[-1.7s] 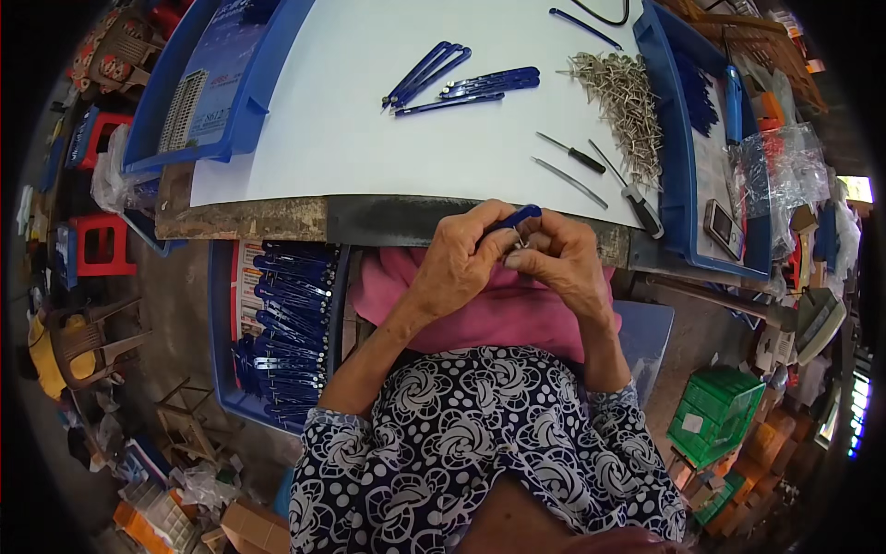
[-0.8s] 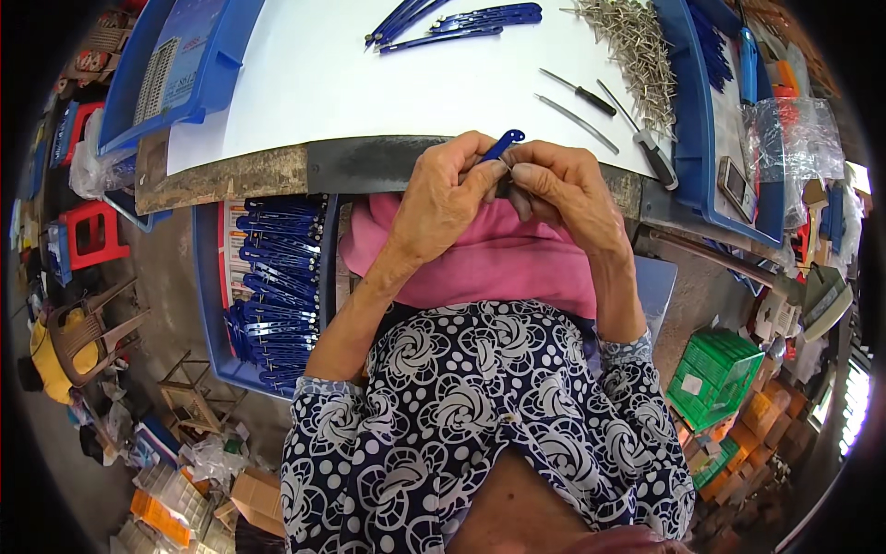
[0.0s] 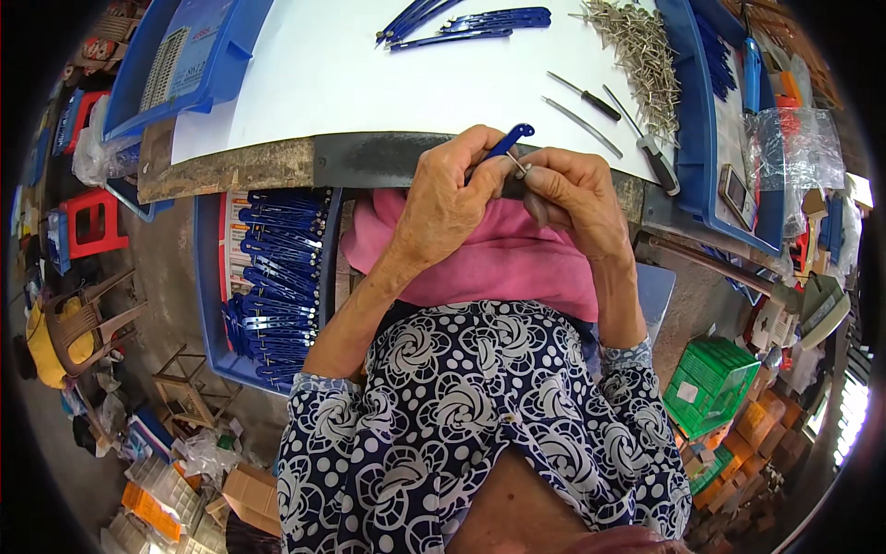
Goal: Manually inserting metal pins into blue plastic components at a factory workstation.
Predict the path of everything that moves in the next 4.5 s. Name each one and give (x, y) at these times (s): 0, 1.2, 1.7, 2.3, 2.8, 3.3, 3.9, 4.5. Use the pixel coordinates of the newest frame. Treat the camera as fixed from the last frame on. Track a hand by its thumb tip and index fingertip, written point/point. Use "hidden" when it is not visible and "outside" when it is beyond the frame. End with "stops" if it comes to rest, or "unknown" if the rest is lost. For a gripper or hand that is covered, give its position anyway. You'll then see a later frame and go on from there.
blue plastic compass leg: (500, 148) (507, 146) (515, 144) (506, 129) (558, 71) (588, 118) (594, 91) (550, 114)
threaded metal pin: (519, 166) (539, 145) (553, 127) (530, 176) (534, 135) hidden hidden (583, 113)
left hand: (504, 161)/(509, 157) (507, 145)/(514, 141) (514, 141)/(515, 121) (525, 47)/(521, 16) (551, 52)/outside (584, 89)/(581, 24) (578, 64)/outside (555, 116)/(558, 92)
right hand: (531, 169)/(509, 173) (540, 155)/(538, 142) (555, 131)/(550, 123) (526, 192)/(524, 164) (538, 148)/(531, 134) (588, 119)/(581, 102) (571, 138)/(566, 110) (580, 120)/(581, 98)

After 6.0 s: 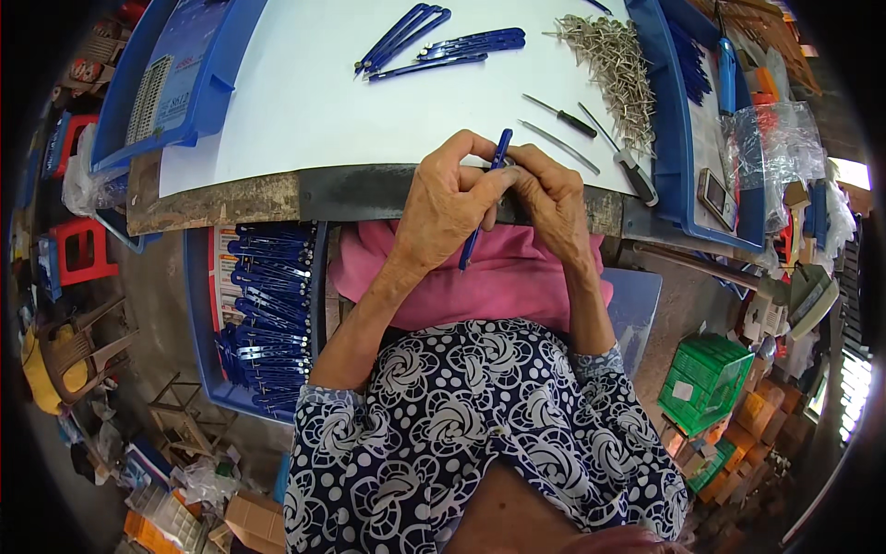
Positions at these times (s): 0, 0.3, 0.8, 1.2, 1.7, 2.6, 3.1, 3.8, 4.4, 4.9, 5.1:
blue plastic compass leg: (496, 163) (492, 165) (494, 163) (500, 166) (493, 171) (524, 158) (527, 170) (559, 167) (517, 157) (505, 169) (511, 179)
threaded metal pin: hidden hidden (510, 168) (521, 173) (516, 167) (543, 172) (564, 176) (594, 163) (537, 170) (516, 180) (528, 183)
left hand: (513, 176)/(504, 166) (504, 179)/(500, 170) (496, 181)/(496, 173) (503, 184)/(502, 170) (491, 177)/(491, 161) (500, 157)/(498, 127) (512, 150)/(511, 119) (536, 165)/(540, 130) (516, 178)/(520, 179) (499, 187)/(501, 173) (505, 193)/(506, 180)
right hand: (509, 171)/(499, 156) (506, 170)/(500, 156) (511, 177)/(504, 165) (522, 181)/(523, 165) (516, 175)/(520, 163) (517, 193)/(513, 185) (563, 174)/(561, 160) (590, 161)/(588, 147) (532, 176)/(534, 159) (524, 182)/(513, 174) (534, 185)/(517, 179)

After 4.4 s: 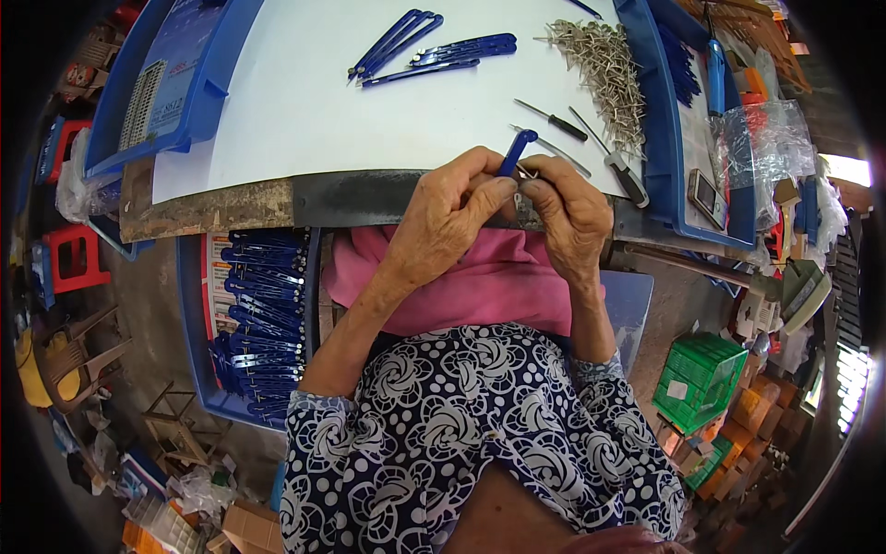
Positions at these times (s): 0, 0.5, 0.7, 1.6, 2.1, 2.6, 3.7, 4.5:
blue plastic compass leg: (509, 162) (497, 174) (504, 184) (490, 179) (505, 188) (497, 179) stops
threaded metal pin: (529, 175) (509, 184) (520, 187) (505, 185) (519, 197) (509, 188) (507, 190) hidden
left hand: (509, 183)/(512, 184) (492, 192)/(493, 178) (498, 198)/(499, 184) (486, 196)/(484, 191) (501, 203)/(499, 195) (495, 193)/(494, 188) stops
right hand: (524, 180)/(526, 163) (516, 186)/(505, 178) (526, 189)/(509, 183) (507, 193)/(508, 175) (532, 195)/(509, 194) (523, 184)/(499, 192) (520, 188)/(500, 195) unknown

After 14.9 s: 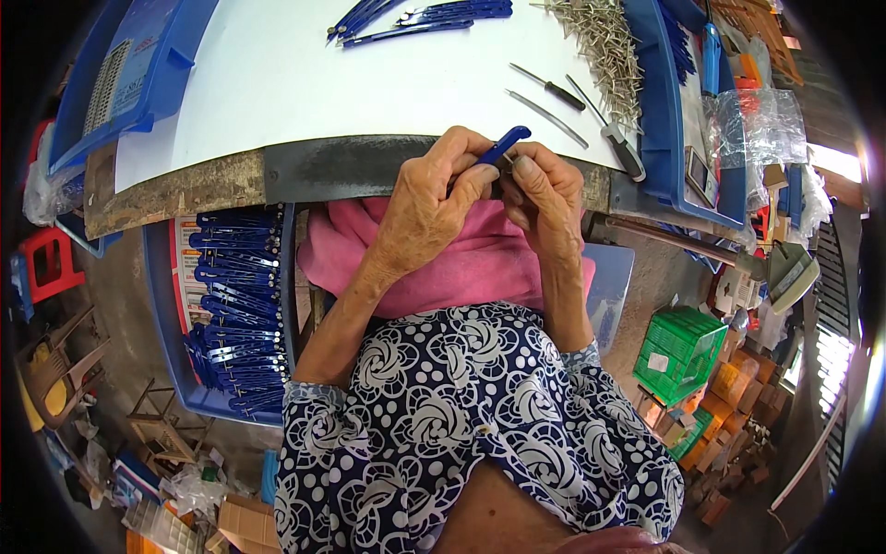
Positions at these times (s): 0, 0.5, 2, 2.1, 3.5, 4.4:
blue plastic compass leg: (494, 152) (495, 152) (491, 151) (491, 151) (476, 141) (476, 139)
threaded metal pin: (507, 160) (507, 160) (504, 159) (504, 159) (493, 132) (499, 130)
left hand: (491, 168)/(490, 155) (486, 169)/(486, 160) (486, 168)/(486, 158) (487, 168)/(486, 158) (481, 151)/(479, 132) (485, 144)/(487, 126)

